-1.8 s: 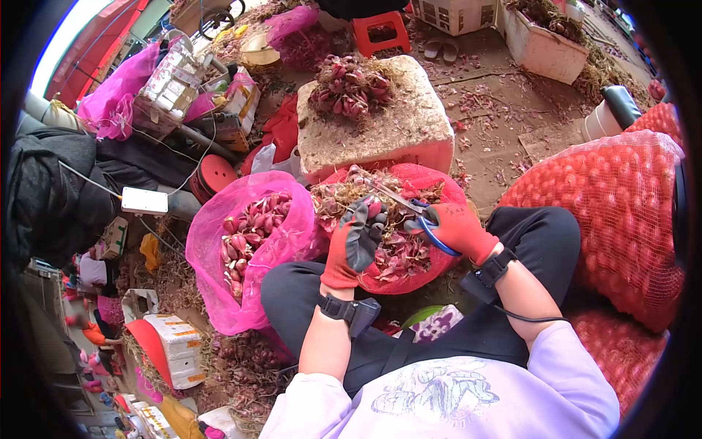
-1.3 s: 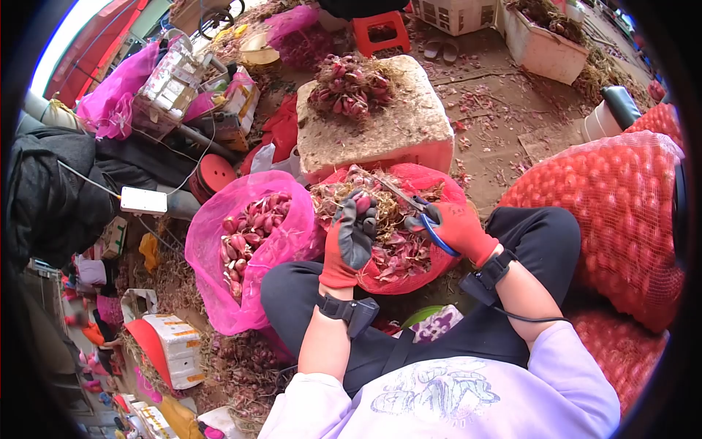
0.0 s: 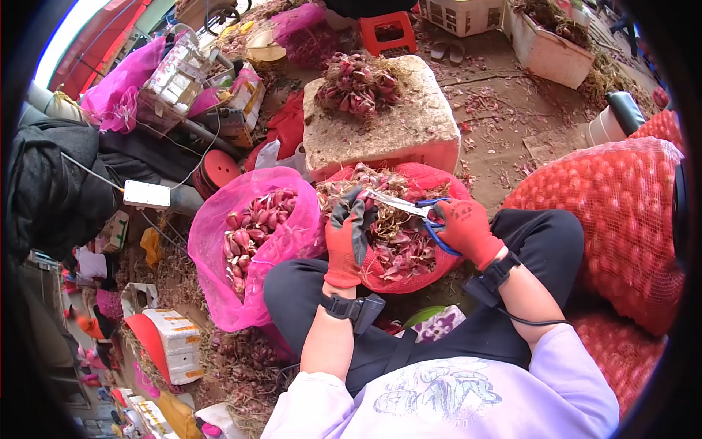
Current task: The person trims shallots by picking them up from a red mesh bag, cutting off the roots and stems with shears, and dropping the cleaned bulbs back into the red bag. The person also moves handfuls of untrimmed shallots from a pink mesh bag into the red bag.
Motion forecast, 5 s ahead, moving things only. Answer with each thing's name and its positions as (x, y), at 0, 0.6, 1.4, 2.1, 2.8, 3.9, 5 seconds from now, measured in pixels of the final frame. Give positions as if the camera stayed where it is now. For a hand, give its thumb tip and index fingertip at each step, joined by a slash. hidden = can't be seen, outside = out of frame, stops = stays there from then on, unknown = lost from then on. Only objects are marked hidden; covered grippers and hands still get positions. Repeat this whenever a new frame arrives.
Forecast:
blue-handled shears: (420, 212) (422, 195) (420, 204) (416, 221) (446, 177) (434, 199) (453, 202)
small red shallot: (361, 198) (391, 204) (394, 233) (358, 225) (260, 212) hidden hidden
left hand: (360, 203)/(359, 190) (386, 215)/(384, 195) (394, 232)/(400, 231) (355, 205)/(359, 215) (240, 212)/(265, 194) (430, 246)/(421, 225) (394, 197)/(390, 179)
right hand: (425, 228)/(440, 213) (413, 219)/(427, 205) (412, 227)/(417, 220) (411, 240)/(425, 222) (439, 193)/(447, 194) (442, 209)/(453, 208) (468, 209)/(474, 207)

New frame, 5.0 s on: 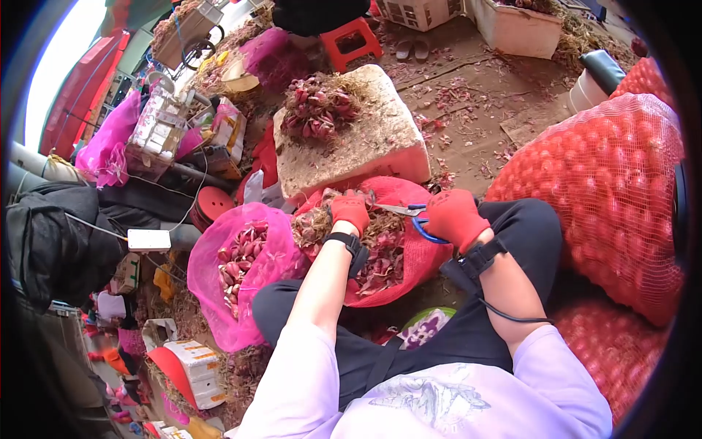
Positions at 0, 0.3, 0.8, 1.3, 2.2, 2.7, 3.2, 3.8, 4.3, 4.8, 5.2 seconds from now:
blue-handled shears: (410, 212) (408, 207) (390, 216) (362, 236) (340, 240) (377, 208) (382, 216) (382, 205) (374, 235) stops
split red shallot bulb: hidden (351, 198) (323, 221) (310, 235) (313, 233) (347, 244) (363, 243) (362, 239) (325, 251) (332, 245) (332, 241)
left hand: (363, 213)/(357, 196) (360, 214)/(347, 196) (327, 225)/(323, 212) (303, 226)/(309, 223) (304, 226)/(310, 223) (344, 251)/(349, 231) (347, 239)/(358, 240) (365, 245)/(361, 228) (304, 234)/(316, 241) (330, 240)/(339, 231) (334, 239)/(345, 234)
right hand: (426, 217)/(435, 212) (423, 216)/(436, 211) (406, 229)/(417, 220) (370, 241)/(371, 265) (344, 240)/(341, 249) (371, 232)/(366, 230) (376, 242)/(378, 238) (376, 234)/(374, 229) (373, 257)/(388, 232) (375, 263)/(391, 236) (379, 258)/(392, 239)

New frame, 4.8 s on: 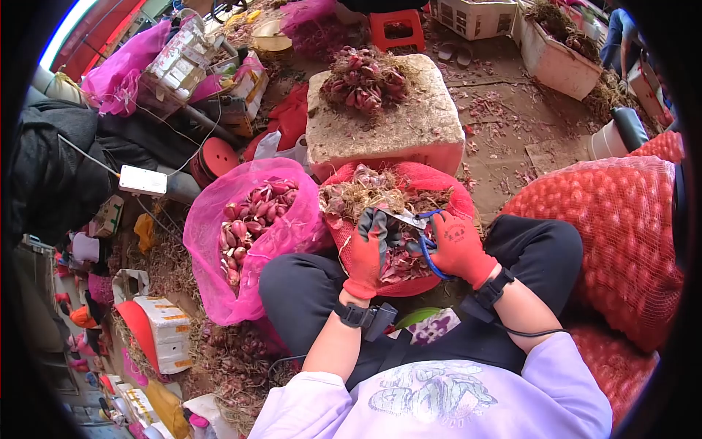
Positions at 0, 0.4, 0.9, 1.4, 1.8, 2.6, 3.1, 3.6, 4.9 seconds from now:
blue-handled shears: (419, 224) (419, 224) (434, 211) (426, 219) (427, 219) (423, 224) (425, 225) (427, 200) (428, 212)
split red shallot bulb: (377, 222) (378, 218) (383, 201) (371, 200) (373, 201) (368, 198) (372, 205) (409, 223) (404, 221)
left hand: (378, 216)/(387, 208) (382, 216)/(391, 213) (372, 207)/(372, 197) (371, 210)/(364, 190) (369, 209)/(363, 189) (369, 211)/(359, 190) (371, 209)/(367, 193) (403, 230)/(405, 211) (395, 222)/(399, 217)
right hand: (414, 249)/(434, 225) (419, 245)/(434, 228) (429, 233)/(450, 224) (426, 240)/(448, 229) (429, 239)/(449, 229) (427, 243)/(444, 232) (430, 243)/(449, 232) (420, 225)/(416, 220) (414, 226)/(415, 208)

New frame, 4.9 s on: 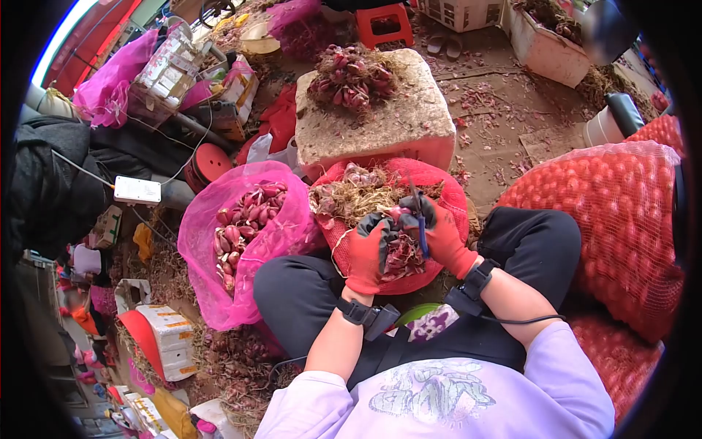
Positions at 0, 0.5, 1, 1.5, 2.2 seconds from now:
blue-handled shears: (418, 209) (433, 192) (440, 188) (367, 168) (369, 174)
split red shallot bulb: (394, 218) (398, 222) (407, 224) (388, 224) (358, 225)
left hand: (385, 220)/(390, 214) (392, 223)/(389, 216) (399, 221)/(404, 220) (361, 221)/(369, 221) (342, 224)/(357, 208)
right hand: (404, 223)/(405, 205) (419, 218)/(411, 206) (423, 205)/(415, 205) (358, 193)/(352, 191) (373, 222)/(368, 217)

